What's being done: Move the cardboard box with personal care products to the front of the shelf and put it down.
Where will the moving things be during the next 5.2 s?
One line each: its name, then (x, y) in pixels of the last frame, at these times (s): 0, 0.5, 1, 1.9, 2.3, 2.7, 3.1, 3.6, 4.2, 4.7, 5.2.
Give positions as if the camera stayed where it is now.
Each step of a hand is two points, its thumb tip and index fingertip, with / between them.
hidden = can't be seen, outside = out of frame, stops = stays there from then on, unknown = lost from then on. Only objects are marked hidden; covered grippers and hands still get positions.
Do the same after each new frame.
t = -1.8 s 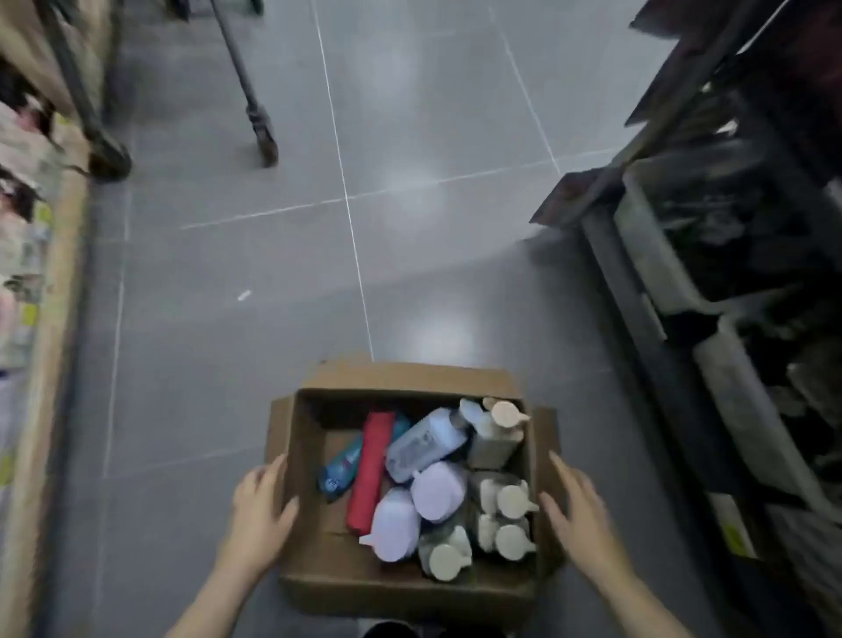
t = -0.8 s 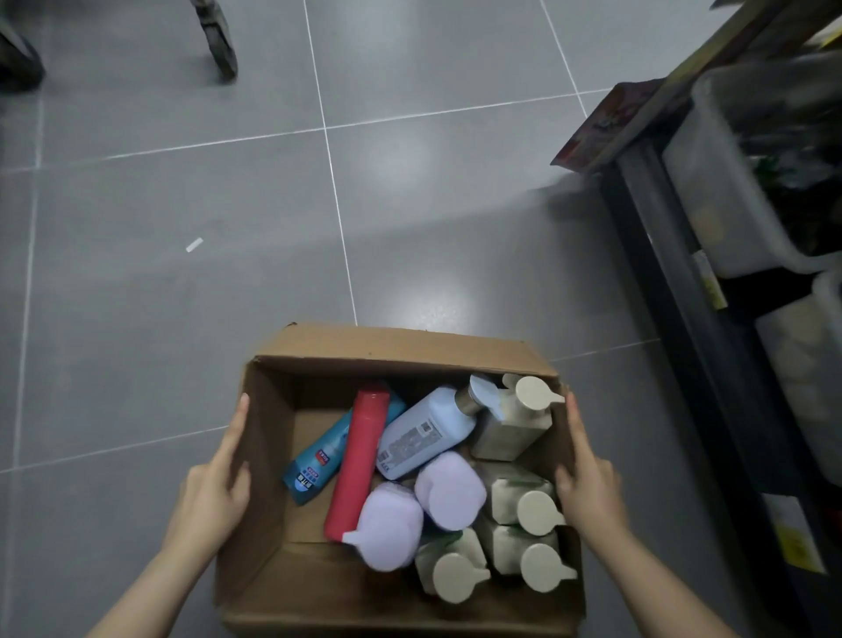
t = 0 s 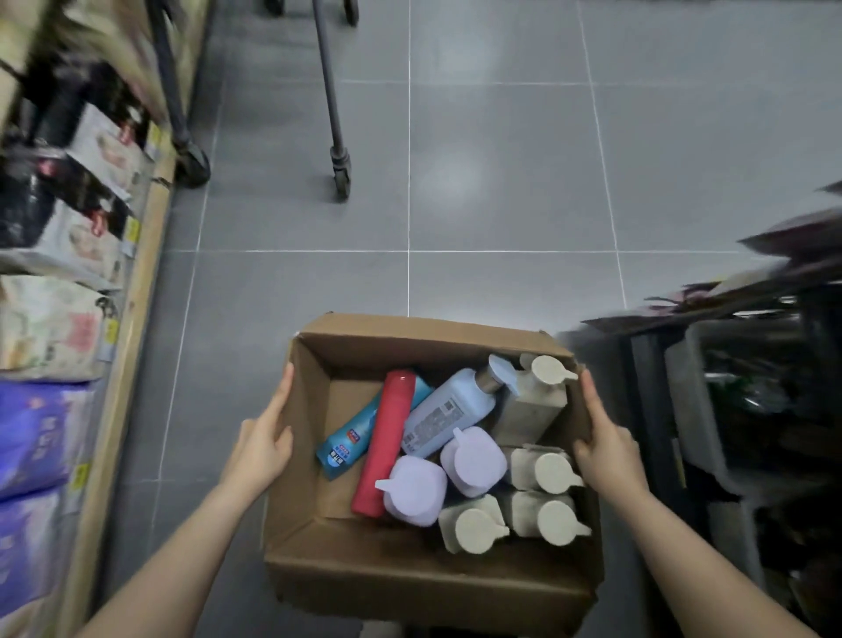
cardboard box: (434, 471) (474, 198) outside outside outside outside outside outside outside outside outside
beige pump bottle: (533, 401) (556, 149) outside outside outside outside outside outside outside outside outside
beige pump bottle: (539, 471) (565, 193) outside outside outside outside outside outside outside outside outside
beige pump bottle: (545, 517) (572, 220) (577, 14) outside outside outside outside outside outside outside outside
beige pump bottle: (472, 525) (514, 228) (531, 20) outside outside outside outside outside outside outside outside
purple pump bottle: (474, 460) (508, 191) outside outside outside outside outside outside outside outside outside
left hand: (286, 426)/(288, 361) (334, 184)/(338, 111) outside outside outside outside outside outside outside outside outside
right hand: (582, 442)/(594, 367) (611, 183)/(605, 112) outside outside outside outside outside outside outside outside outside

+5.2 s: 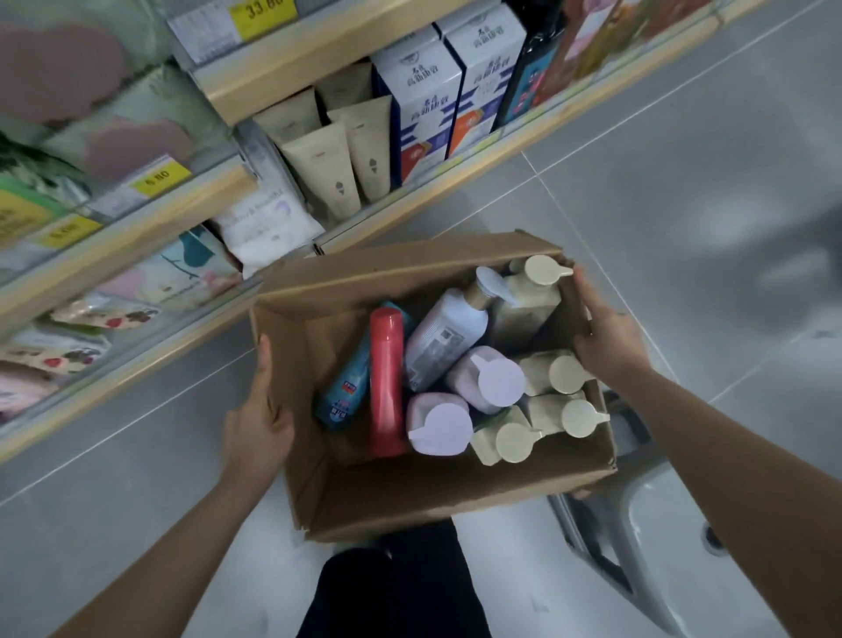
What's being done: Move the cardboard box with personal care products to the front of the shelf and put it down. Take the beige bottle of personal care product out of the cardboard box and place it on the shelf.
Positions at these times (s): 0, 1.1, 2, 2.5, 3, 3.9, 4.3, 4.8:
cardboard box: (432, 384) (468, 273) (453, 268) (459, 276) (481, 258) (525, 291) stops
beige pump bottle: (525, 303) (513, 187) (509, 184) (507, 186) (515, 178) (532, 192) (604, 115) (555, 115)
beige pump bottle: (553, 372) (549, 234) (548, 240) (545, 242) (548, 232) (557, 230) stops
beige pump bottle: (564, 414) (569, 262) (571, 271) (571, 269) (567, 263) stops
beige pump bottle: (504, 437) (541, 300) stops
purple pump bottle: (485, 379) (501, 257) (493, 263) (493, 262) (497, 256) (515, 265) stops
left hand: (283, 410)/(259, 334) (358, 339)/(320, 281) (362, 332)/(321, 277) (361, 333)/(320, 279) (380, 302)/(319, 283) (469, 189)/(439, 149) (565, 179)/(508, 124) (551, 157)/(500, 119)
right hand: (585, 337)/(579, 261) (565, 192)/(534, 141) (566, 198)/(541, 154) (555, 189)/(542, 165) (545, 182)/(528, 135) (527, 187)/(507, 159) (600, 79)/(580, 35) (591, 44)/outside

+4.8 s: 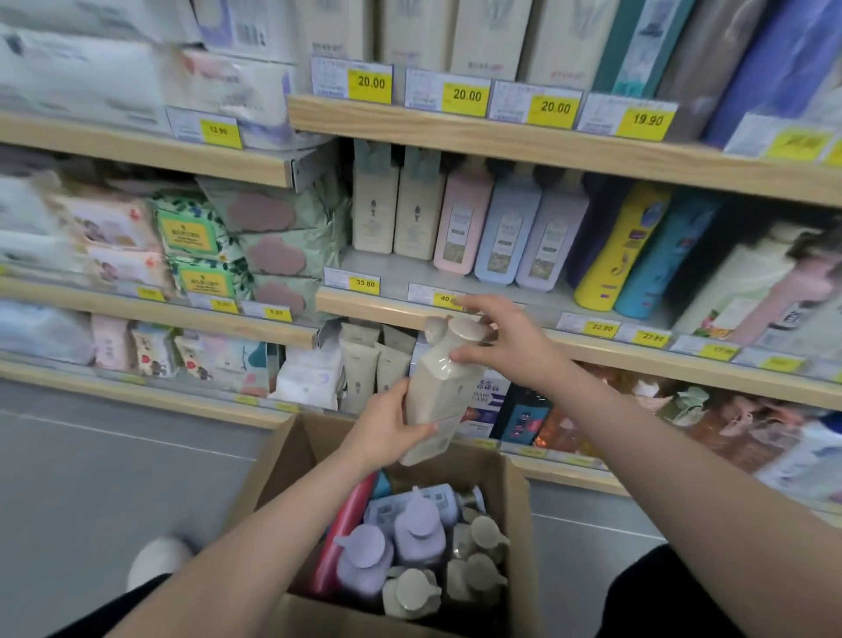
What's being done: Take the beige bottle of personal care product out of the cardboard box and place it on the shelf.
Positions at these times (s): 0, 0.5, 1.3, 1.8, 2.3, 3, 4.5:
beige pump bottle: (441, 392) (463, 386) (403, 450) (404, 451) (395, 390) (383, 213) (374, 223)
beige pump bottle: (476, 537) (476, 537) (476, 538) (471, 521) (483, 437) (459, 226) (463, 280)
left hand: (440, 424)/(425, 384) (457, 418)/(440, 381) (412, 494)/(379, 457) (417, 495)/(381, 459) (406, 432)/(373, 389) (405, 261)/(361, 226) (451, 329)/(430, 294)
right hand: (449, 356)/(451, 305) (450, 379)/(477, 339) (478, 541)/(472, 509) (475, 521)/(474, 485) (493, 403)/(492, 375) (483, 191)/(492, 168) (432, 268)/(494, 247)

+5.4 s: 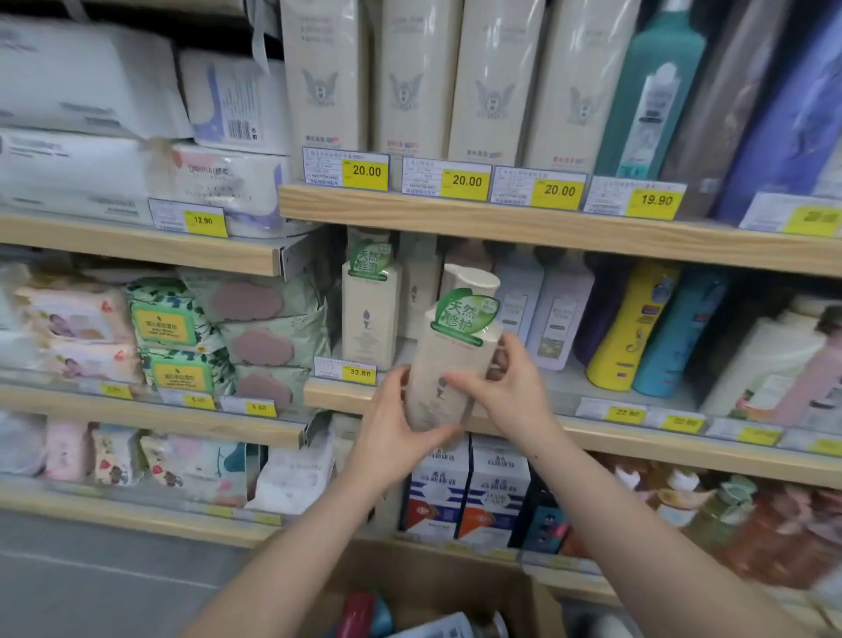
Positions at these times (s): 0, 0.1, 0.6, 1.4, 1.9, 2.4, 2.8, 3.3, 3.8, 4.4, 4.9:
beige pump bottle: (370, 312) (370, 312) (368, 300) (362, 291) stops
beige pump bottle: (450, 355) (447, 334) (423, 310) (411, 298) stops
beige pump bottle: outside outside outside outside outside outside outside outside (511, 529) (478, 492) outside
left hand: (464, 423)/(419, 367) (428, 366)/(383, 329) (394, 333)/(328, 279) (367, 328)/(352, 262) (383, 331)/(349, 272) (439, 614)/(432, 553) outside outside/(486, 637) (531, 598)/(485, 506) (499, 570)/(470, 510) outside
right hand: (443, 379)/(473, 337) (441, 358)/(466, 310) (419, 319)/(441, 286) (423, 327)/(431, 266) (426, 326)/(419, 273) (492, 531)/(491, 477) outside outside/(519, 600) (517, 494)/(528, 437) (448, 514)/(496, 451) outside

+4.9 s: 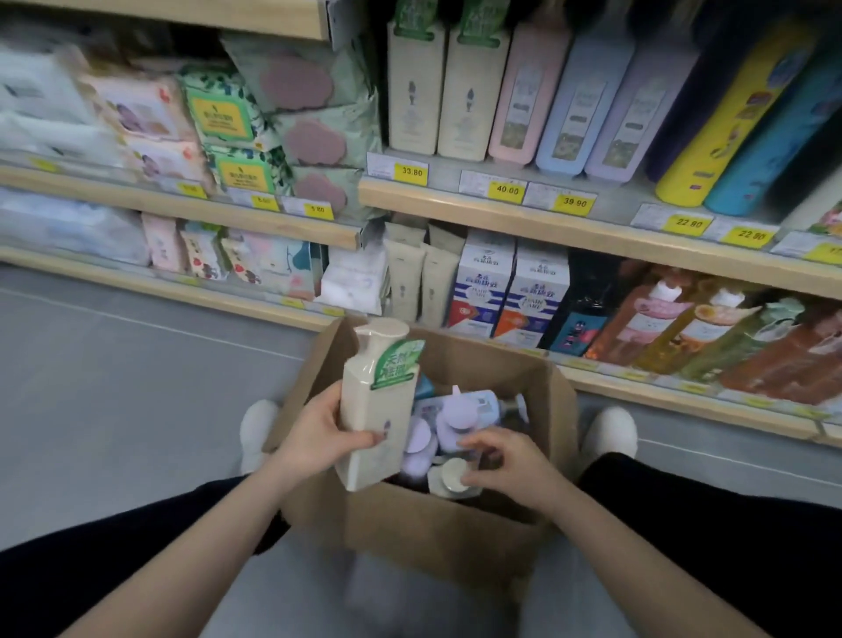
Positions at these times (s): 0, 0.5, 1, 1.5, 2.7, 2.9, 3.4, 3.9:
beige pump bottle: (376, 410) (370, 415) (384, 299) (439, 63) (414, 75) stops
beige pump bottle: (453, 479) (457, 477) (499, 386) (519, 159) (494, 196) (492, 209) (523, 158) (508, 82)
left hand: (382, 439)/(372, 394) (373, 446)/(367, 401) (392, 335)/(380, 288) (442, 113)/(427, 70) (525, 261)/(454, 178) (510, 262)/(485, 174) (532, 238)/(503, 189) (454, 116)/(413, 99)
right hand: (463, 485)/(457, 448) (457, 487)/(452, 459) (502, 328)/(505, 302) (540, 85)/(549, 60) (491, 120)/(512, 111) (506, 144)/(513, 97) (482, 145)/(545, 116) (496, 123)/(519, 76)

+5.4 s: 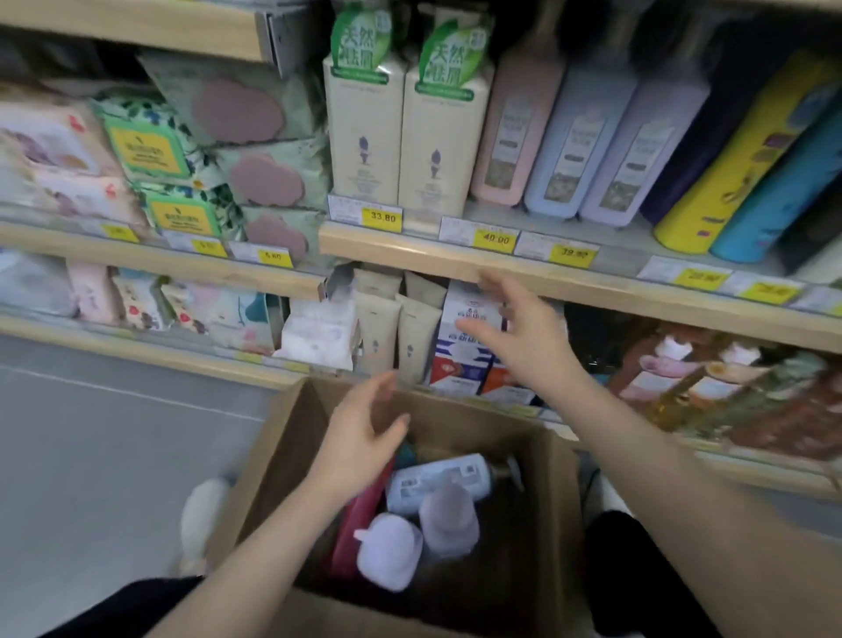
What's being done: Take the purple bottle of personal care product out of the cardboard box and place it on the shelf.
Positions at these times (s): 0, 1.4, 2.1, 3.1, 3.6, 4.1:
purple pump bottle: (449, 520) (536, 433) (530, 370) (598, 268) (711, 131) (688, 162)
left hand: (408, 418)/(397, 373) (557, 491)/(503, 405) (519, 459)/(493, 373) (572, 366)/(567, 273) (662, 223)/(638, 165) (603, 245)/(566, 254)
right hand: (456, 319)/(477, 270) (517, 378)/(573, 282) (544, 377)/(527, 308) (568, 316)/(600, 242) (667, 204)/(727, 105) (654, 221)/(702, 130)

